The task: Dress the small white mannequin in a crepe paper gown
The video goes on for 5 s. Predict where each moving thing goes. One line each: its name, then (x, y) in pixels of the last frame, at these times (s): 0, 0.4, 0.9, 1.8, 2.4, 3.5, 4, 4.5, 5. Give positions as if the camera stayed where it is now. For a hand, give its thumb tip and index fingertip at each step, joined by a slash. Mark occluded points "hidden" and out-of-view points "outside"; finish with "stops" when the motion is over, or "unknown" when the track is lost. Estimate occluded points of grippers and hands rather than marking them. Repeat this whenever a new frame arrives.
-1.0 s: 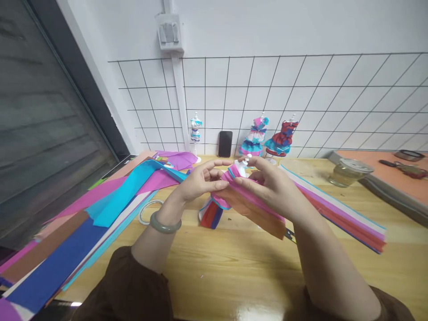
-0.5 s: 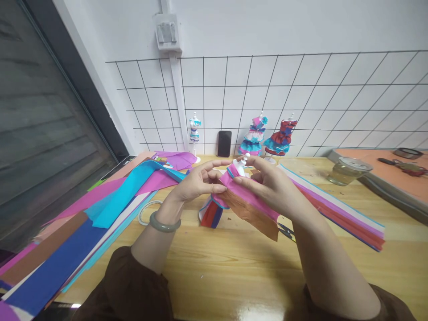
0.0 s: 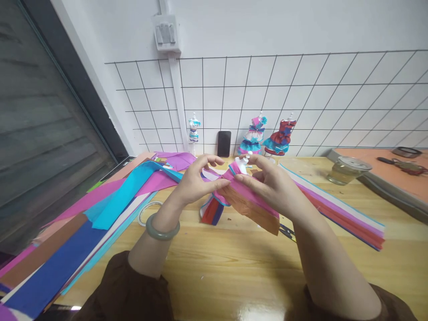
small white mannequin with striped paper skirt: (225, 188) (233, 182) (236, 185) (231, 186) (230, 186) (229, 187) (230, 189) stops
pink and brown crepe paper band: (249, 198) (254, 198) (249, 198) (255, 208) (255, 206) (251, 185) stops
left hand: (229, 182)/(225, 164) (242, 183)/(247, 164) (235, 180)/(243, 165) (242, 178)/(239, 162) (239, 178)/(235, 163) (231, 175)/(230, 161) (230, 175)/(232, 163) (236, 180)/(233, 165) (235, 177)/(233, 167)
right hand: (237, 176)/(237, 166) (240, 173)/(240, 162) (235, 176)/(239, 162) (237, 187)/(239, 154) (242, 186)/(230, 162) (258, 175)/(264, 183) (251, 171)/(253, 175) (249, 169)/(250, 170) (248, 169)/(249, 171)

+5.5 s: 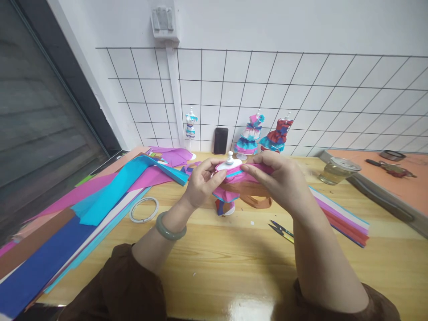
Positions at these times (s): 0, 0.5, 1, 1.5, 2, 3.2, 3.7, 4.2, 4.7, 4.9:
small white mannequin with striped paper skirt: (227, 188) (228, 188) (233, 183) (235, 182) (234, 183) (220, 189) (221, 189) (219, 190) stops
pink and brown crepe paper band: (243, 183) (242, 183) (249, 177) (250, 174) (251, 174) (234, 186) stops
left hand: (228, 172)/(229, 163) (225, 171)/(230, 162) (224, 174)/(225, 154) (224, 173)/(231, 168) (224, 177)/(231, 174) (226, 164)/(224, 158) (212, 153)/(223, 158) (228, 169)/(223, 152) (225, 168)/(220, 151) (222, 168)/(219, 151)
right hand: (245, 166)/(247, 169) (243, 168)/(239, 158) (250, 159)/(244, 156) (257, 155)/(250, 152) (256, 153)/(251, 152) (235, 165)/(227, 161) (235, 166)/(226, 160) (234, 168)/(226, 162) (237, 171)/(236, 148) (241, 172)/(238, 162)

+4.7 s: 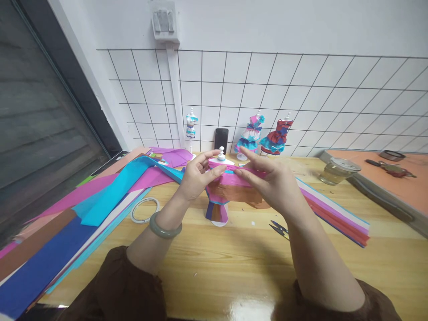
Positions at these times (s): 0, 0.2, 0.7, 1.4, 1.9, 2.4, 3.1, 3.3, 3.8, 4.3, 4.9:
small white mannequin with striped paper skirt: (219, 191) (219, 191) (216, 193) (216, 198) (220, 201) (224, 204) (222, 196) (222, 196) (226, 190) (233, 180) (238, 183)
pink and brown crepe paper band: (233, 186) (233, 187) (234, 191) (230, 195) (229, 199) (230, 199) (230, 187) (230, 187) (235, 180) (248, 169) (250, 172)
left hand: (226, 168)/(222, 152) (223, 168)/(220, 152) (215, 167)/(215, 156) (208, 169)/(212, 168) (215, 170)/(220, 171) (223, 166)/(224, 149) (229, 169)/(228, 162) (230, 169)/(229, 162) (221, 160)/(223, 151) (230, 174)/(234, 161) (234, 183)/(239, 182)
right hand: (238, 171)/(238, 149) (242, 172)/(239, 162) (244, 179)/(242, 185) (230, 178)/(226, 178) (229, 180)/(224, 180) (233, 182)/(222, 169) (233, 172)/(233, 169) (232, 172)/(228, 162) (241, 163)/(238, 160) (257, 152)/(253, 152) (257, 153)/(254, 153)

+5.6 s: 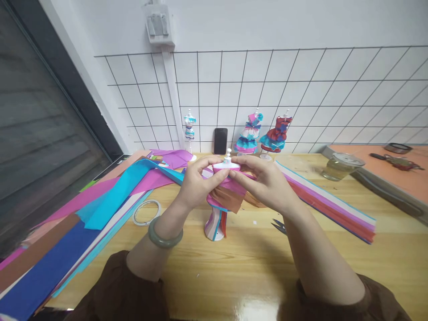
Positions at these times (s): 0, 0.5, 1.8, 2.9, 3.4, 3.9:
small white mannequin with striped paper skirt: (221, 197) (219, 197) (222, 198) (222, 199) (206, 187) (210, 188)
pink and brown crepe paper band: (228, 189) (226, 187) (235, 189) (232, 190) (210, 173) (215, 176)
black and yellow thread snips: (281, 227) (281, 227) (298, 238) (273, 178) (257, 180) (238, 224)
left hand: (227, 171)/(226, 164) (227, 171)/(223, 162) (233, 175)/(230, 161) (232, 178)/(229, 163) (203, 156)/(203, 151) (209, 160)/(208, 154)
right hand: (231, 174)/(225, 160) (233, 171)/(227, 158) (294, 229)/(293, 232) (242, 176)/(243, 178) (242, 182)/(242, 183) (236, 226)/(237, 224)

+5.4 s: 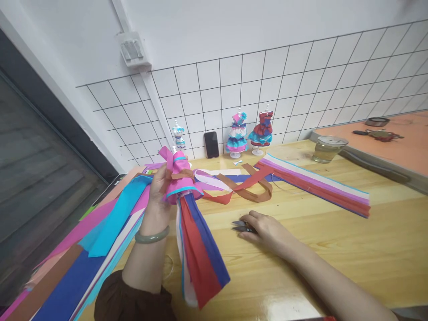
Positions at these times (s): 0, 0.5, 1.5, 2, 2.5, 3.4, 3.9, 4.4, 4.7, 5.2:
small white mannequin with striped paper skirt: (185, 201) (211, 199) (219, 224) (221, 221) (224, 218) (221, 213) stops
pink and brown crepe paper band: (179, 170) (208, 190) (216, 194) (216, 194) (220, 195) (218, 198) stops
left hand: (173, 159)/(183, 163) (200, 169)/(191, 151) (214, 177)/(213, 162) (218, 177)/(214, 165) (220, 177)/(217, 170) (214, 179)/(209, 159) (209, 179)/(206, 159) stops
right hand: (242, 233)/(241, 224) (246, 223)/(245, 221) (231, 206)/(213, 200) (239, 206)/(212, 197) (238, 208)/(214, 196) (227, 202)/(221, 204) (232, 202)/(225, 195) (231, 205)/(225, 199) (231, 210)/(225, 208) (234, 213)/(229, 212)

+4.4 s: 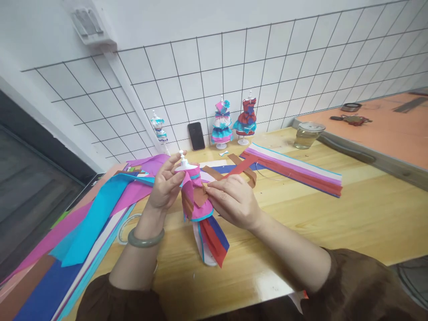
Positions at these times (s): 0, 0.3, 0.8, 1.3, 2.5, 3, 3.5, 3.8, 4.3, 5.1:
small white mannequin with striped paper skirt: (199, 209) (198, 209) (198, 210) (200, 210) (180, 188) (186, 191) (187, 191) (189, 191) (194, 186) (191, 186)
pink and brown crepe paper band: (194, 191) (193, 192) (194, 192) (195, 192) (186, 178) (192, 180) (193, 181) (193, 180) (198, 175) (191, 174)
left hand: (187, 173)/(183, 153) (185, 175)/(183, 153) (186, 173)/(184, 154) (189, 173)/(188, 155) (182, 163)/(167, 141) (192, 165)/(177, 142) (185, 162)/(179, 143) (177, 159)/(180, 144) (196, 170)/(191, 149) (203, 171)/(187, 156)
right hand: (211, 198)/(204, 192) (211, 203)/(204, 203) (214, 206)/(209, 207) (212, 210)/(202, 208) (184, 158)/(184, 145) (190, 164)/(188, 149) (192, 166)/(189, 149) (193, 166)/(191, 149) (201, 160)/(198, 142) (190, 159)/(186, 163)

